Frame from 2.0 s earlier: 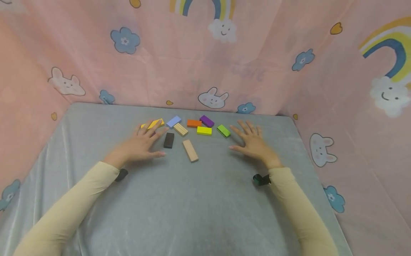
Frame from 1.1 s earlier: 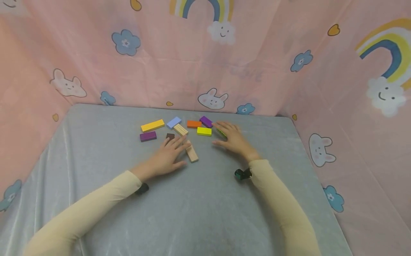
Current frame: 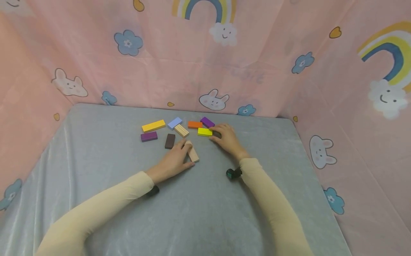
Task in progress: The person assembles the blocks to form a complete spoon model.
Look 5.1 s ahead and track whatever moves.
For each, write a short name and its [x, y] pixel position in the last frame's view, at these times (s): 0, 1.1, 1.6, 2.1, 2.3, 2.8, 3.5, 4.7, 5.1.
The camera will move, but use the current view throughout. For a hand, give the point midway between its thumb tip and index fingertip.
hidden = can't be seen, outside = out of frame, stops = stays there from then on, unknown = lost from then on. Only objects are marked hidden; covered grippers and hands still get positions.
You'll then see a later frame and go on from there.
plain light wooden block: [193, 152] [197, 153] [200, 155] stops
short lemon-yellow block: [205, 132] [205, 133] [203, 133] [202, 135] [201, 136] [201, 139] stops
left hand: [200, 155] [204, 156] [206, 157] [206, 159] [206, 159] [205, 165] stops
right hand: [215, 133] [215, 132] [213, 133] [212, 134] [212, 135] [212, 137] [211, 139] stops

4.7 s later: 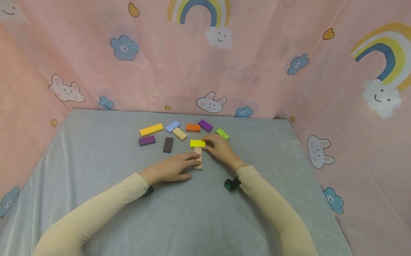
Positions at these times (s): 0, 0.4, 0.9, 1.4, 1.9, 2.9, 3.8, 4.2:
right hand: [208, 143] [208, 144] [208, 144] [212, 138] [215, 126] [210, 125] stops

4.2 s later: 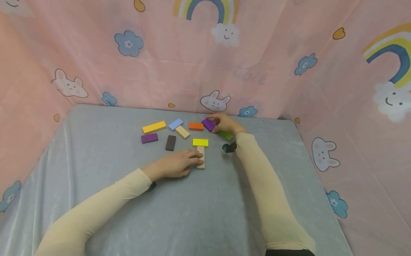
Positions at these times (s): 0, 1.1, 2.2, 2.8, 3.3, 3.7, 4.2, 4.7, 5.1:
bright purple block: [209, 124] [215, 130] [215, 160] [205, 175] [202, 177] stops
right hand: [215, 124] [221, 129] [221, 161] [211, 175] [208, 178] stops

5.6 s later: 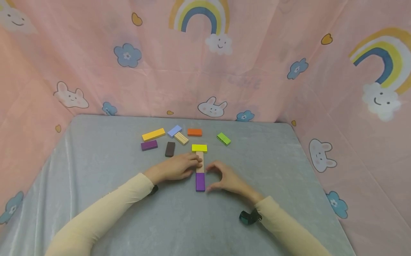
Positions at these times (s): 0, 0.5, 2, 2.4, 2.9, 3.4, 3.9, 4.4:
lime green block: [224, 139] [224, 139] [224, 139] [225, 139] [226, 142] [223, 151] [216, 167] [210, 182]
right hand: [212, 177] [230, 143] [230, 139] [231, 139] [232, 141] [229, 151] [223, 168] [216, 183]

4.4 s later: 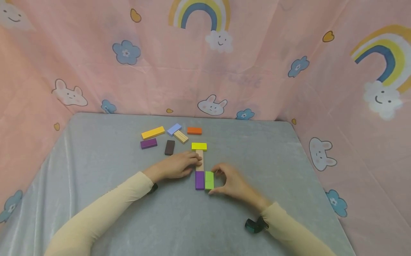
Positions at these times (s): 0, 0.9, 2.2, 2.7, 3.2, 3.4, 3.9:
lime green block: [209, 181] [202, 196] stops
right hand: [216, 182] [209, 197] stops

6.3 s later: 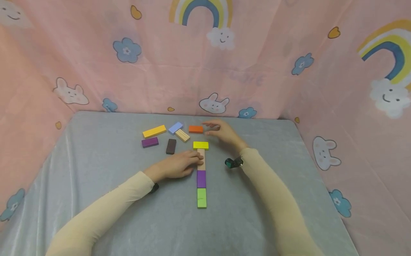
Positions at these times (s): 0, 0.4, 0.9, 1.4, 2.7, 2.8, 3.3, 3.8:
right hand: [209, 128] [205, 127] [204, 128] [197, 126] [181, 126] [178, 126] [171, 126] [170, 127]

